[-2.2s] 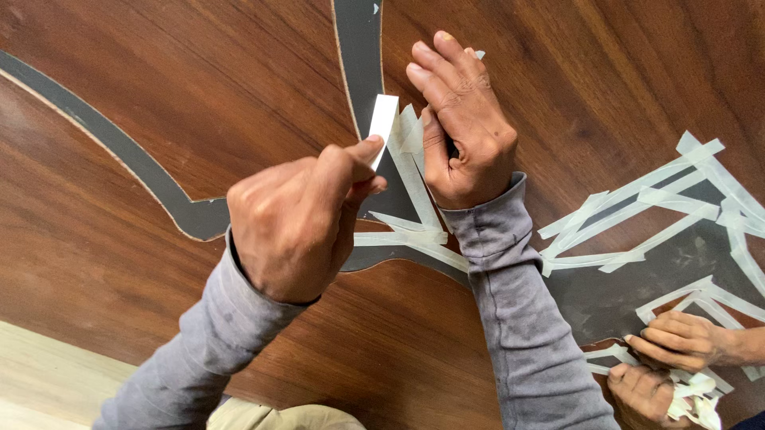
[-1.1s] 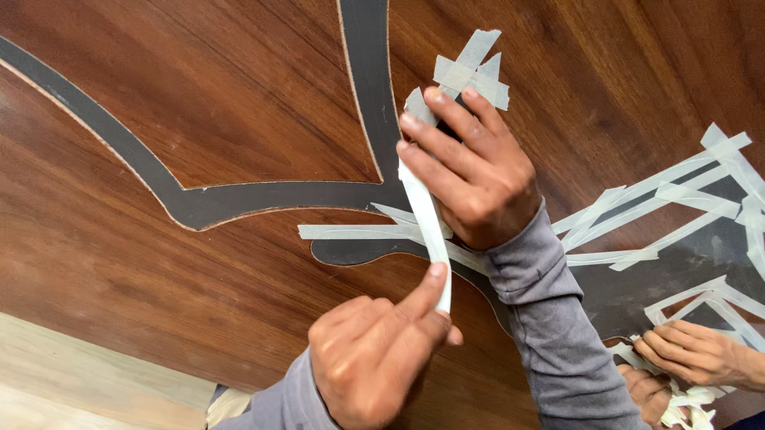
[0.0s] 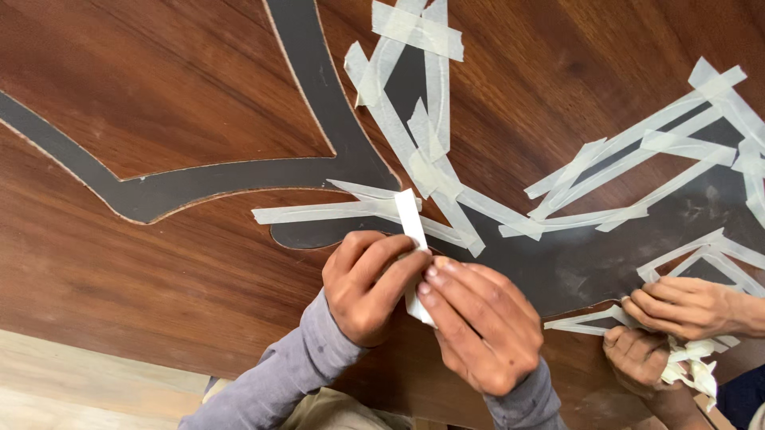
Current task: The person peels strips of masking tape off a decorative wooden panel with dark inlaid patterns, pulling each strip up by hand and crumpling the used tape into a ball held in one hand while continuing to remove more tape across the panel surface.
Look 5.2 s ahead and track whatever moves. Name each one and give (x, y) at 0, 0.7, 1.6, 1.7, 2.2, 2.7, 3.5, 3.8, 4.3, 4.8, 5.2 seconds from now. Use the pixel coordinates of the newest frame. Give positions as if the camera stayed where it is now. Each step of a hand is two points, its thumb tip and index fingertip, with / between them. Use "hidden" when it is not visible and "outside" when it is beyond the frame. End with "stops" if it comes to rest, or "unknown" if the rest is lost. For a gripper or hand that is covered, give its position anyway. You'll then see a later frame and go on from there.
masking tape strip crumpled into a wad: (415, 257) (394, 302) (462, 262) (453, 266) (384, 251) (400, 284) (451, 287) (519, 210) (563, 164) stops
left hand: (418, 273)/(421, 245) (396, 315)/(398, 289) (443, 336)/(464, 273) (445, 337)/(458, 275) (410, 276)/(412, 261) (427, 326)/(413, 310) (405, 302)/(408, 275) (396, 241)/(361, 206) (357, 103)/(353, 81) (384, 55)/(369, 25) (359, 12)/outside
right hand: (437, 291)/(429, 279) (405, 354)/(400, 330) (482, 209)/(457, 213) (477, 219)/(449, 206) (429, 260)/(401, 233) (425, 268)/(427, 257) (422, 275)/(429, 274) (496, 184)/(504, 194) (556, 115)/(558, 143) (554, 112)/(558, 141) (549, 114)/(552, 142)

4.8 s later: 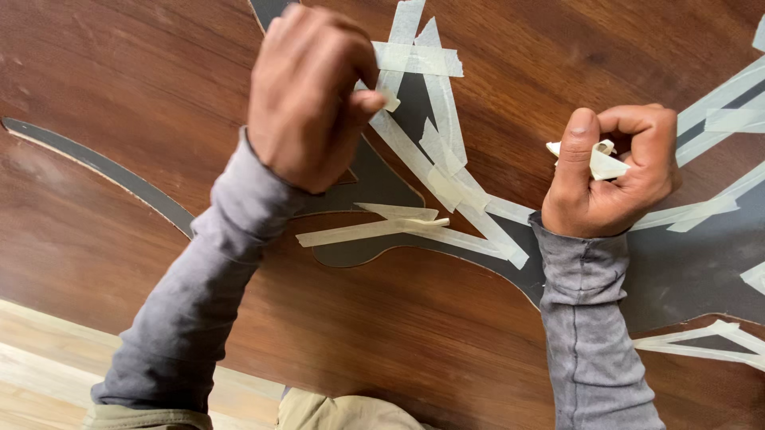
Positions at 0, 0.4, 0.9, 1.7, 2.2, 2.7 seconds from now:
masking tape strip crumpled into a wad: (601, 162) (598, 161) (588, 156) stops
short masking tape strip: (417, 59) (417, 59) (418, 60) (435, 63) (444, 268) hidden
left hand: (389, 85)/(369, 62) (358, 53)/(361, 27) (359, 57)/(366, 46) (404, 77)/(397, 82) (459, 199)/(420, 209) (406, 105)/(384, 90)

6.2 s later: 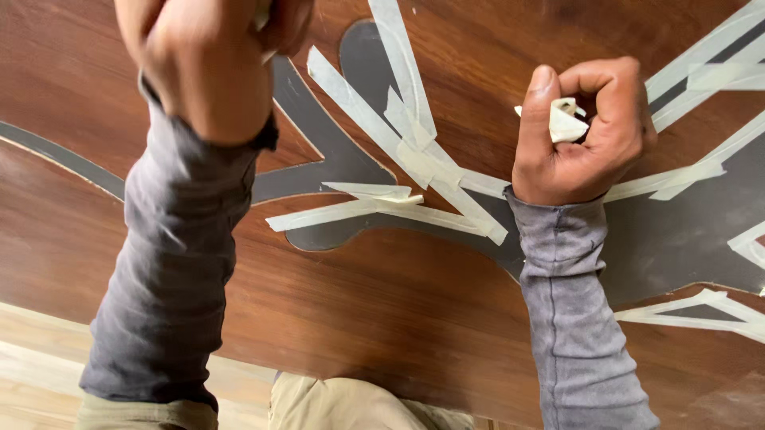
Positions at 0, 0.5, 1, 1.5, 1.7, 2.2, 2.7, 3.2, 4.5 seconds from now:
masking tape strip crumpled into a wad: (565, 122) (564, 121) (565, 117) (562, 117) (563, 116) (562, 118) (569, 133) (383, 137) hidden
long masking tape strip: (366, 117) (366, 117) (366, 117) (366, 117) (372, 122) (377, 127) (376, 125) (359, 106) (518, 350)
left hand: outside (322, 77)/(309, 58) (317, 70)/(305, 42) (328, 67)/(306, 56) (317, 62)/(308, 63) (322, 81)/(310, 82) (341, 88)/(324, 73) (339, 112)/(336, 107) (494, 371)/(493, 361)
right hand: (541, 70)/(559, 104) (542, 76)/(559, 106) (545, 77)/(560, 103) (543, 74)/(559, 103) (544, 77)/(560, 104) (544, 77)/(560, 102) (528, 75)/(557, 80) (385, 132)/(354, 62) (514, 364)/(513, 335)

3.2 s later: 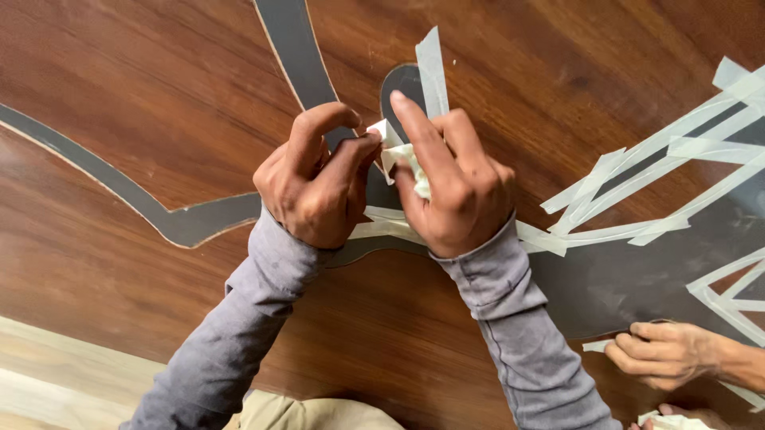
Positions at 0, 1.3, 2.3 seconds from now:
masking tape strip crumpled into a wad: (409, 167) hidden (519, 237)
long masking tape strip: (384, 135) (511, 377) hidden
left hand: (370, 139)/(370, 135) (497, 396)/(500, 386) (424, 36)/(430, 12)
right hand: (407, 162)/(396, 99) (511, 389)/(514, 361) (514, 225)/(526, 215)

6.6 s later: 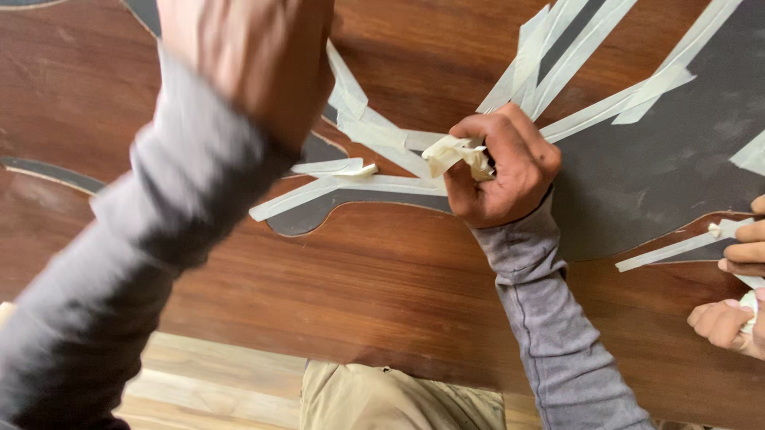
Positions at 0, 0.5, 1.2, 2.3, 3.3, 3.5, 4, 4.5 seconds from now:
masking tape strip crumpled into a wad: (457, 156) (457, 158) (463, 158) (437, 294) (501, 225) (498, 227) stops
masking tape strip with pointed end: (342, 74) (337, 87) (410, 257) hidden hidden hidden hidden hidden
long narrow masking tape strip: (343, 182) (343, 182) (343, 182) (343, 182) (343, 182) (364, 184) stops
left hand: (299, 18)/(307, 4) (327, 119)/(325, 119) (404, 297)/(397, 285) outside/(427, 328) (357, 176)/(348, 171) (355, 175)/(347, 167) (354, 185)/(348, 184) (362, 194)/(351, 171)
right hand: (439, 146)/(461, 132) (442, 148)/(462, 133) (440, 158)/(466, 132) (461, 261)/(437, 273) (526, 183)/(532, 219) (523, 184)/(532, 221) (525, 184)/(533, 222) (521, 183)/(526, 215)

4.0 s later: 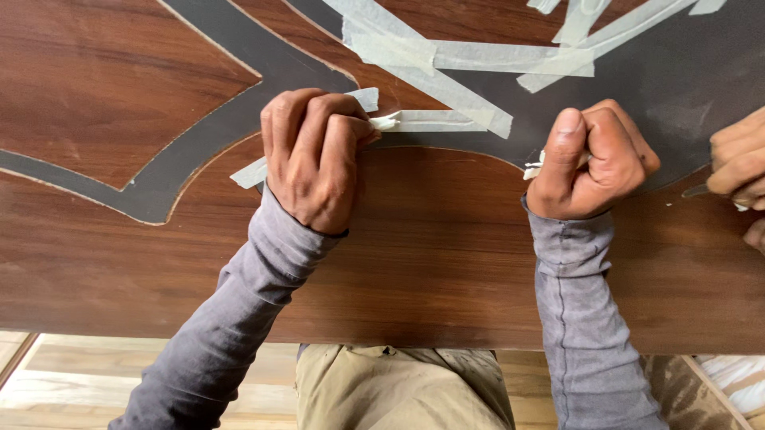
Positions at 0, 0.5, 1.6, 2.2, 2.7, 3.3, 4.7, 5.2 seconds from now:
masking tape strip crumpled into a wad: (535, 166) (531, 169) (533, 171) (468, 194) (500, 198) (543, 202) (658, 82) (639, 78)
long narrow masking tape strip: (385, 122) (385, 124) (385, 131) (384, 139) (389, 160) (475, 184) hidden hidden
left hand: (363, 132)/(357, 130) (376, 140)/(362, 109) (365, 149)/(363, 138) (368, 169)/(362, 152) (373, 192)/(372, 160) (453, 251)/(457, 192) (368, 106)/(362, 81) (368, 112)/(370, 88)
right hand: (571, 109)/(577, 157) (565, 110)/(567, 151) (560, 113)/(568, 153) (435, 163)/(431, 123) (416, 157)/(407, 142) (495, 201)/(472, 177) (628, 88)/(640, 80) (616, 81)/(630, 76)

